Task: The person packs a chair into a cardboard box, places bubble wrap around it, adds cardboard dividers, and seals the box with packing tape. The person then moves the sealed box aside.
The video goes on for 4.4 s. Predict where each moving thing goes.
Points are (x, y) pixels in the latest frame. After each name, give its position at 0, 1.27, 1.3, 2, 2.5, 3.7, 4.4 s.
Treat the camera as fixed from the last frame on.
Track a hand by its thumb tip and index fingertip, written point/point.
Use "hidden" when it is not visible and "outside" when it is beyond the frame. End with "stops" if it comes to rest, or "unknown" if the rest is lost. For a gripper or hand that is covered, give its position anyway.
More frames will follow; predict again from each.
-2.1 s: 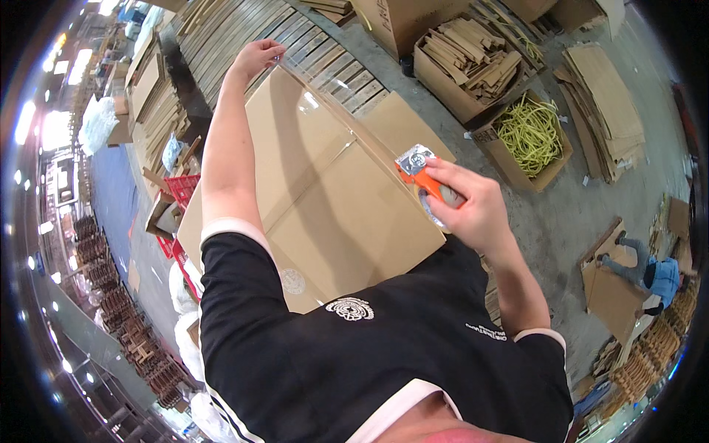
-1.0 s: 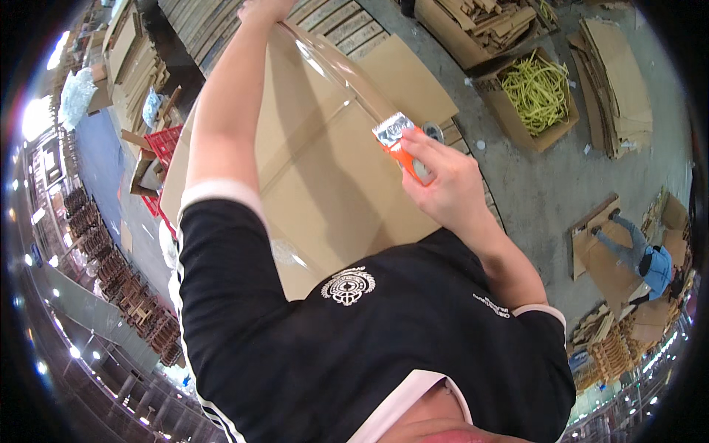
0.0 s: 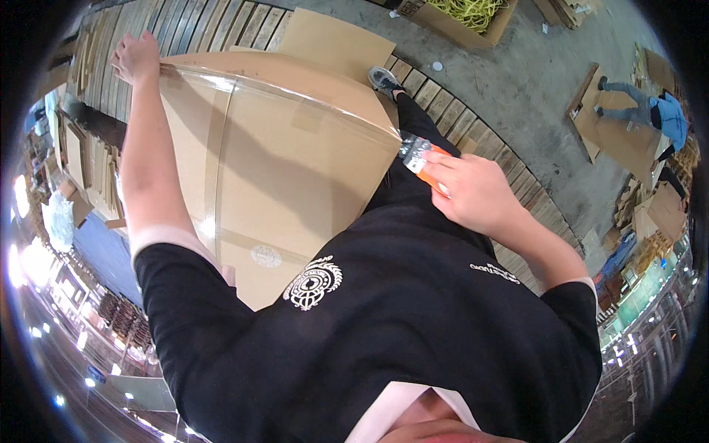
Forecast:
orange tape dispenser with tape roll: (425, 162) (486, 136) (485, 126) outside (242, 337) (252, 323) (196, 299)
large Article cardboard box: (266, 172) (266, 172) (266, 172) (266, 172) (261, 163) (257, 201) (282, 214)
left hand: (148, 27)/(128, 31) (219, 81)/(199, 73) (190, 72)/(172, 71) (362, 107)/(325, 83) (281, 296)/(276, 295) (301, 299)/(278, 295) (224, 277)/(219, 267)
right hand: (441, 193)/(433, 174) (481, 125)/(484, 125) (483, 116)/(485, 114) outside (239, 340)/(232, 339) (261, 323)/(257, 316) (202, 301)/(200, 295)

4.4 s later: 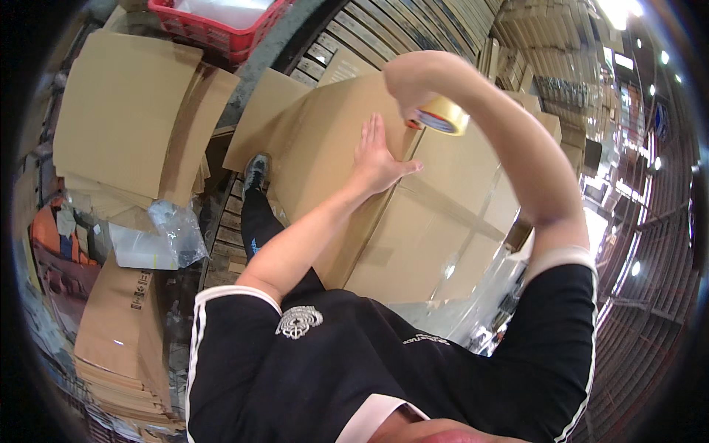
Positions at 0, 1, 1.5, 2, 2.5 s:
orange tape dispenser with tape roll: (436, 115) (440, 304) (442, 303) (400, 334) (386, 311)
large Article cardboard box: (388, 199) (405, 198) (390, 187) stops
left hand: (413, 162)/(379, 120) (423, 113)/(406, 86) (448, 240)/(432, 250) (402, 292)/(396, 293) (441, 70)/(435, 65)
right hand: (422, 116)/(421, 110) (445, 301)/(446, 291) (422, 316)/(449, 312) (380, 342)/(407, 345) (369, 329)/(397, 313)

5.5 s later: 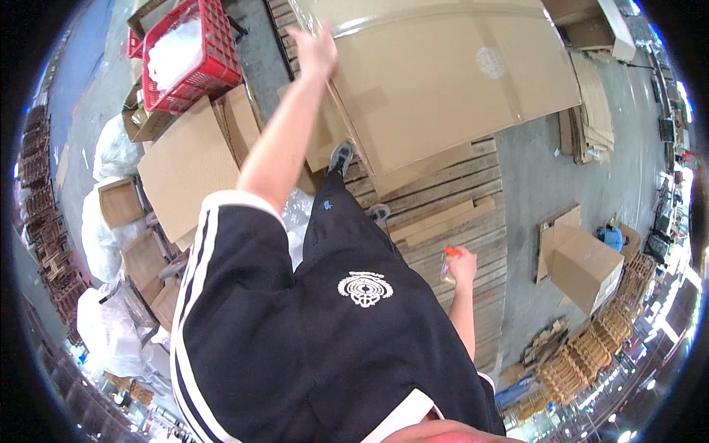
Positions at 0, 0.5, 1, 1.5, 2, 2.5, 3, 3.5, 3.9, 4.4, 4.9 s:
orange tape dispenser with tape roll: (451, 264) (441, 276) (434, 286) (427, 313) (456, 241) (466, 168) (455, 9) outside hidden outside hidden
large Article cardboard box: (432, 66) (432, 66) (410, 56) (393, 63) (383, 22) outside outside outside outside outside hidden
black chair in white wrapping: hidden hidden hidden hidden hidden hidden (372, 35) (364, 34) outside outside outside
left hand: (322, 30)/(294, 25) (433, 213)/(430, 199) (471, 119)/(479, 98) outside (354, 136)/(356, 141) (303, 35)/(320, 35) (296, 4)/(314, 12) outside/(319, 2) unknown
right hand: (450, 259)/(455, 251) (433, 291)/(434, 286) (433, 292)/(436, 285) (427, 318)/(426, 318) (456, 242)/(454, 241) (464, 167)/(462, 168) (459, 10)/(453, 11) outside unknown

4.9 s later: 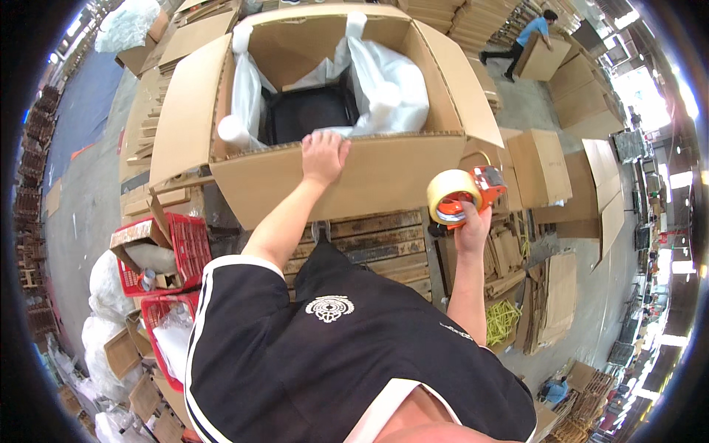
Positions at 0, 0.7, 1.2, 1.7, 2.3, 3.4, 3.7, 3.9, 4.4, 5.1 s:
orange tape dispenser with tape roll: (463, 196) (462, 108) (480, 119) (478, 125) (471, 112) (302, 359) (267, 359) (285, 375) (306, 431) outside
large Article cardboard box: (327, 122) (326, 122) (339, 142) (326, 143) (323, 132) (338, 140) stops
black chair in white wrapping: (323, 105) (326, 115) (324, 128) (319, 124) (314, 106) hidden hidden hidden hidden hidden
left hand: (349, 149)/(337, 147) (349, 113)/(338, 114) (361, 134)/(342, 128) (364, 129)/(351, 124) (249, 60)/(249, 46) (529, 233)/(535, 233) (452, 361)/(458, 362) (395, 342)/(398, 331) (428, 396)/(430, 391) outside
right hand: (464, 200)/(470, 180) (463, 107)/(469, 97) (480, 106)/(468, 117) (476, 123)/(484, 118) (470, 111)/(476, 106) (302, 359)/(300, 354) (268, 359)/(265, 354) (287, 376)/(286, 370) (310, 432)/(309, 427) outside

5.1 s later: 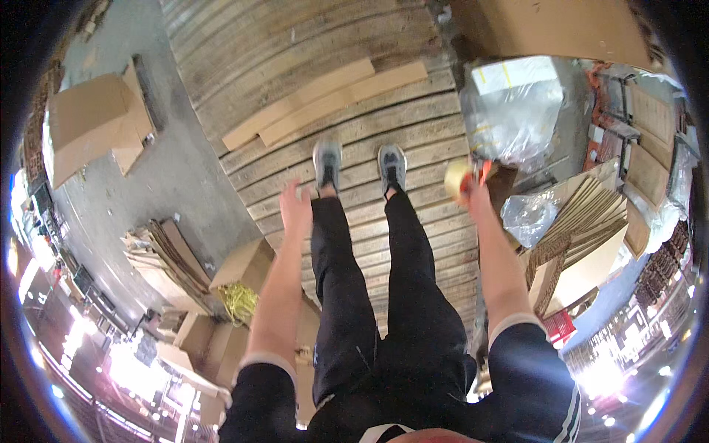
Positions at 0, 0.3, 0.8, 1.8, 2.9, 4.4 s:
orange tape dispenser with tape roll: (468, 181) (431, 73) (407, 145) outside outside (399, 442)
long folded cardboard divider: (299, 100) (299, 100) (307, 98) (484, 220) (449, 435) (430, 432)
long folded cardboard divider: (343, 99) (353, 95) (339, 130) (481, 429) outside (432, 440)
left hand: (306, 188)/(296, 179) (312, 106)/(300, 91) (317, 110)/(316, 85) (415, 243)/(440, 217) (446, 436)/(446, 438) (436, 437)/(432, 441)
right hand: (467, 175)/(465, 172) (427, 73)/(435, 74) (406, 148)/(416, 134) outside outside outside/(400, 441)

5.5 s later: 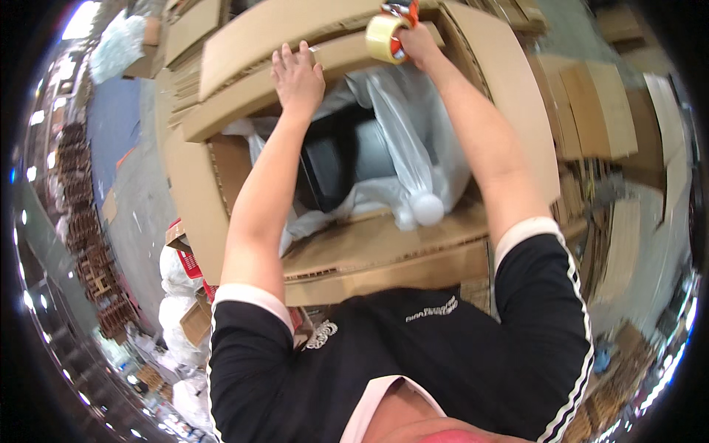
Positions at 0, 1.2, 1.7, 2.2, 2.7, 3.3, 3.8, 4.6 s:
orange tape dispenser with tape roll: (391, 33) (550, 226) (606, 209) (476, 205) (416, 254) (456, 215) (469, 202) (483, 194)
long folded cardboard divider: (382, 279) (381, 249) (232, 156) (296, 246) (370, 249) (361, 251) (346, 263) (357, 264)
long folded cardboard divider: (310, 66) (402, 297) stops
left hand: (317, 62)/(303, 44) (372, 310)/(337, 249) (207, 264)/(147, 206) (284, 250)/(317, 223) (354, 337)/(349, 329) (326, 287)/(323, 253) (293, 299)/(278, 271) (287, 296)/(284, 278)
right hand: (390, 30)/(389, 27) (531, 202)/(532, 191) (610, 173)/(613, 162) (452, 194)/(444, 190) (411, 245)/(412, 231) (445, 203)/(445, 196) (466, 196)/(468, 187) (478, 193)/(485, 187)

